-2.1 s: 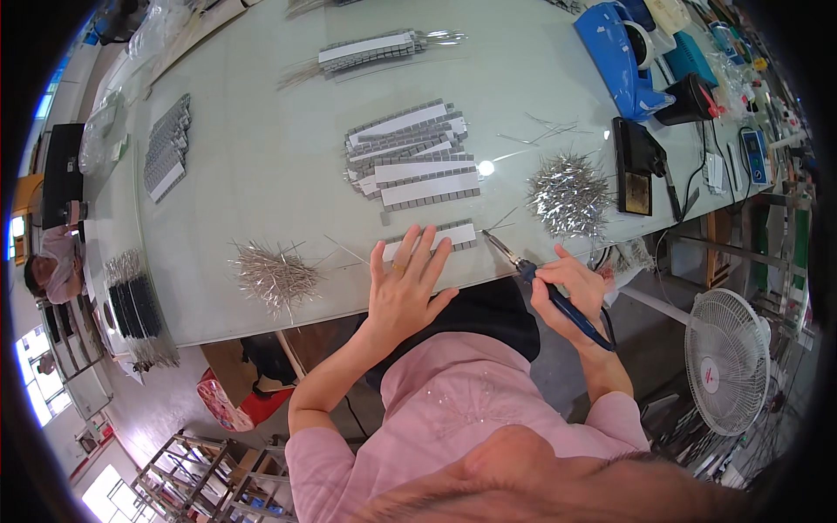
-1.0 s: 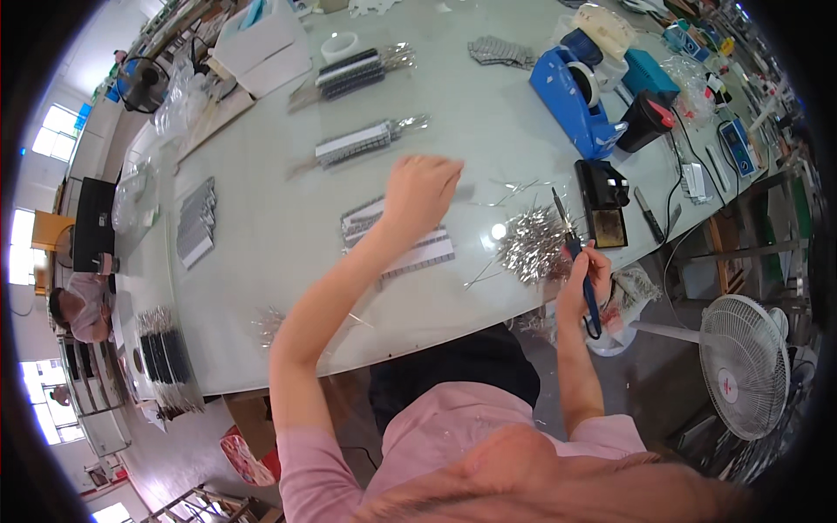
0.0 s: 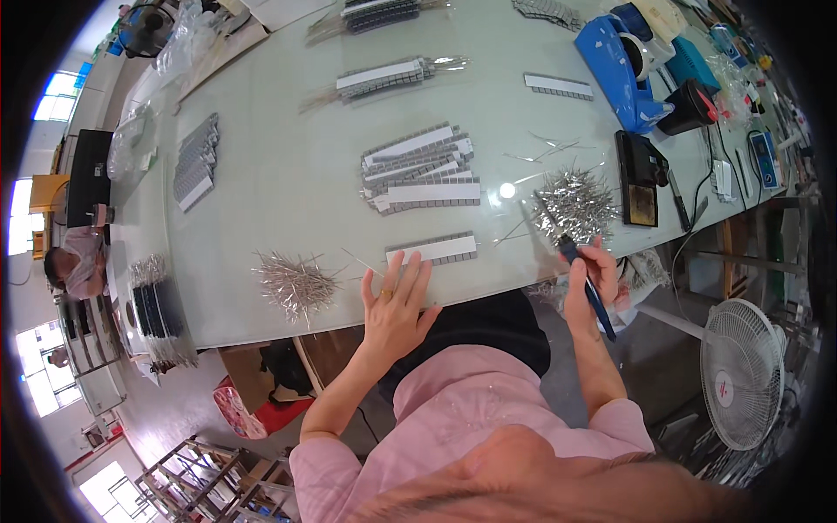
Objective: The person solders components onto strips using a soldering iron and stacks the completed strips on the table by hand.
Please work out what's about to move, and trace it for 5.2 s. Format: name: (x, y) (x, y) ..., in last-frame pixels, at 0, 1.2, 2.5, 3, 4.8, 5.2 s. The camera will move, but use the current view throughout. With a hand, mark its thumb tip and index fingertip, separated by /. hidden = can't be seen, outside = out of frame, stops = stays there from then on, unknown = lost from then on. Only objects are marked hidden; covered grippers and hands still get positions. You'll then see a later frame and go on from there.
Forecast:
blue soldering iron: (574, 261) (546, 288) (553, 290) (469, 289) (453, 283) (510, 278)
left hand: (435, 305)/(425, 262) (445, 301)/(439, 262) (397, 305)/(386, 270) (412, 292)/(391, 254) (412, 316)/(401, 285) (477, 356)/(481, 352)
right hand: (573, 260)/(582, 251) (545, 288)/(550, 281) (556, 293)/(560, 285) (474, 291)/(472, 283) (454, 288)/(451, 278) (510, 273)/(511, 269)

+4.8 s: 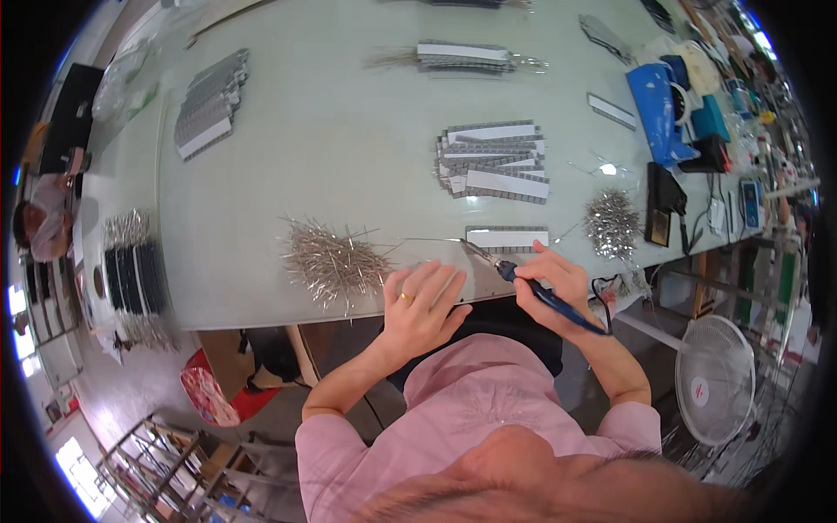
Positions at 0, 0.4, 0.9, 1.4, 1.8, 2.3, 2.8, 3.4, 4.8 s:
blue soldering iron: (521, 277) (569, 279) (597, 260) (578, 242) (597, 248) (614, 251) (601, 247) (590, 252) (587, 295)
gray strip with white band: (506, 239) (506, 239) (512, 235) (505, 240) (504, 251) (537, 260) (470, 54) stops
gray strip with white band: (507, 184) (507, 184) (507, 184) (507, 184) (507, 184) (507, 184) (507, 184) (502, 206) (492, 245)
left hand: (461, 306)/(462, 274) (502, 348)/(504, 345) (519, 287)/(521, 236) (517, 292)/(508, 233) (507, 296)/(505, 244) (503, 257)/(521, 243) (449, 56)/(460, 40) (492, 249)/(510, 209) (491, 292)/(496, 252)
right hand: (518, 282)/(521, 272) (569, 274)/(572, 270) (593, 261)/(605, 248) (563, 240)/(590, 229) (592, 248)/(612, 235) (615, 255)/(636, 243) (600, 249)/(620, 238) (586, 256)/(605, 243) (587, 295)/(594, 291)

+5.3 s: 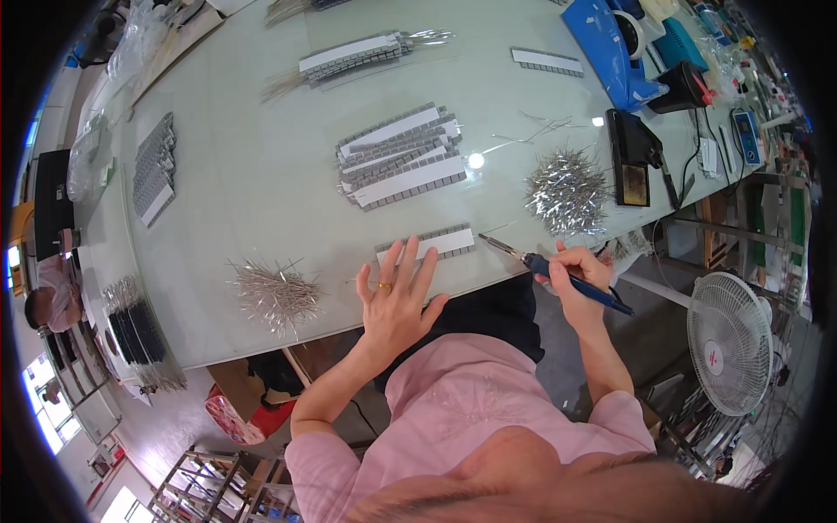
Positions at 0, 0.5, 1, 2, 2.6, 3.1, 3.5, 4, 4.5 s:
blue soldering iron: (547, 271) (538, 282) (557, 279) (549, 264) (550, 267) (546, 267) (523, 291) (551, 274) (538, 282)
right hand: (549, 265)/(551, 265) (537, 283)/(544, 279) (559, 276)/(563, 274) (553, 257)/(556, 257) (555, 263)/(557, 263) (549, 264)/(550, 264) (523, 295)/(525, 292) (556, 273)/(558, 270) (543, 279)/(545, 278)

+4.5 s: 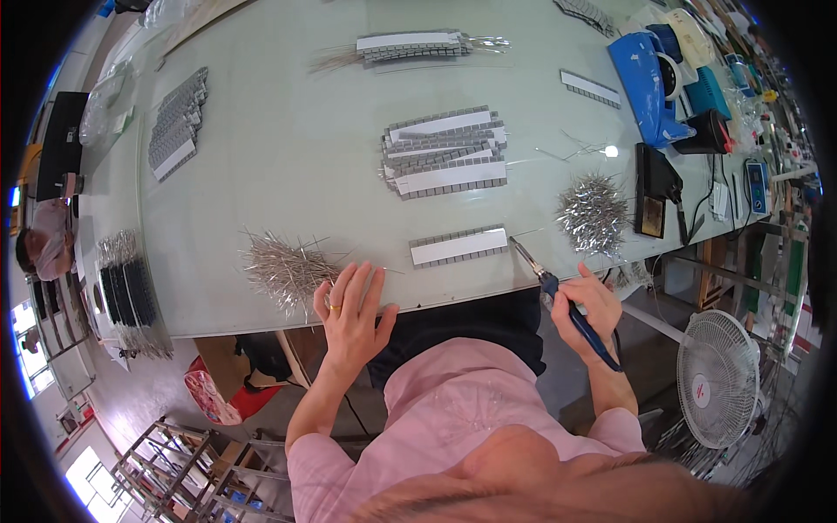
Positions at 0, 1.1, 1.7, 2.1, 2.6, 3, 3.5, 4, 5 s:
blue soldering iron: (557, 293) (484, 299) (471, 296) (475, 290) (553, 269) (515, 281) (475, 287) (473, 293) (573, 242)
gray strip with white band: (458, 246) (458, 246) (458, 246) (458, 246) (459, 245) (461, 245) (461, 245) (461, 245) (477, 285)
left hand: (390, 302)/(379, 271) (410, 297)/(390, 261) (412, 299)/(394, 262) (415, 316)/(412, 294) (478, 305)/(477, 261) (415, 293)/(393, 256) (420, 298)/(396, 255) (416, 310)/(404, 277) (467, 299)/(482, 279)
right hand: (561, 291)/(565, 290) (484, 302)/(487, 295) (472, 299)/(475, 292) (476, 294)/(479, 288) (563, 273)/(568, 265) (513, 285)/(521, 275) (474, 289)/(483, 282) (473, 297)/(480, 291) (576, 241)/(582, 237)

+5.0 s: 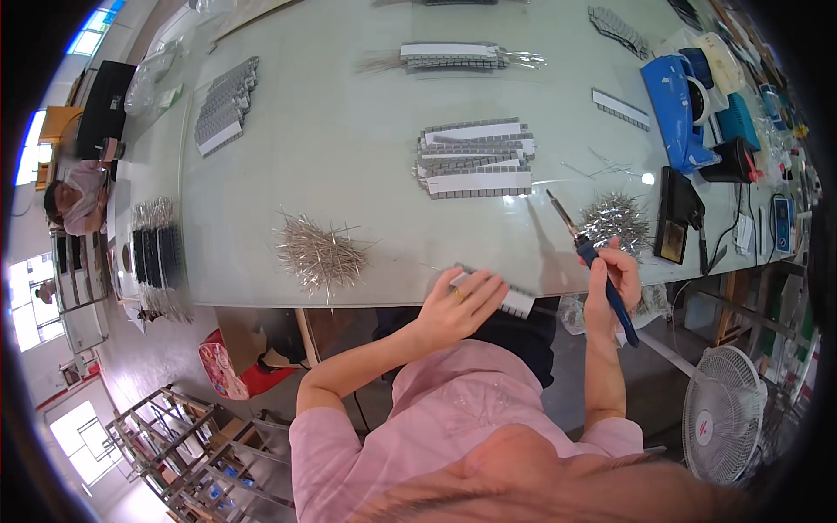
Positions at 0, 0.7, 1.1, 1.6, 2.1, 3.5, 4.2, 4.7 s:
blue soldering iron: (591, 260) (588, 250) (588, 245) (589, 249) (594, 248) (579, 267) (548, 270) (585, 286)
gray strip with white band: (494, 292) (449, 59) stops
gray strip with white band: (479, 183) (479, 183) (479, 183) (479, 183) (487, 208) (475, 265) stops
left hand: (484, 305)/(500, 286) (440, 60)/(448, 45) (471, 184)/(479, 138) (474, 209)/(473, 158) (471, 223)/(482, 195) (473, 303)/(480, 270) (471, 303)/(475, 265) (472, 303)/(474, 263)
right hand: (594, 260)/(600, 256) (587, 250)/(596, 246) (589, 247)/(597, 242) (591, 249)/(600, 243) (595, 251)/(605, 244) (559, 270)/(576, 263) (529, 275)/(548, 268) (567, 296)/(595, 283)

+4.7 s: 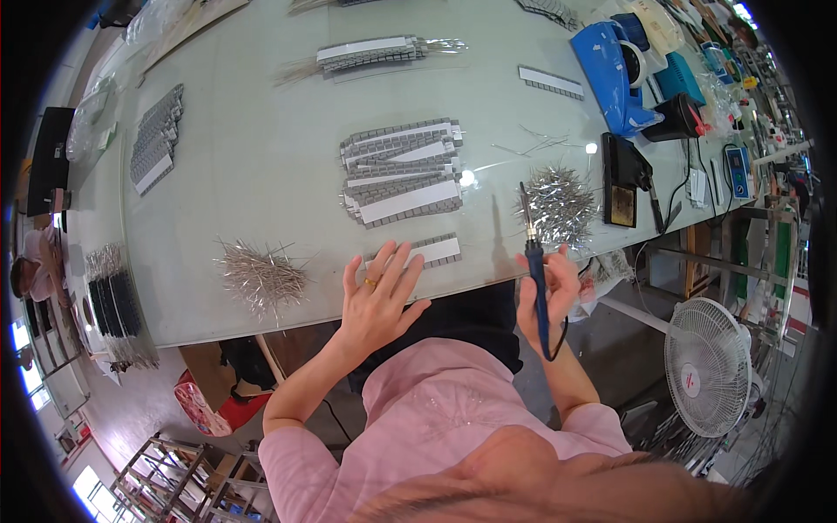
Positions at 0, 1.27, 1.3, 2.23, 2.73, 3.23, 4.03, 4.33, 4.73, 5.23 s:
blue soldering iron: (536, 264) (531, 299) (531, 299) (523, 297) (518, 302) (523, 301) (445, 309) (434, 311) stops
right hand: (519, 277)/(546, 259) (530, 307)/(539, 298) (529, 308)/(538, 299) (523, 305)/(531, 297) (516, 310)/(523, 301) (523, 308)/(528, 300) (451, 317)/(450, 306) (438, 318)/(435, 308) unknown

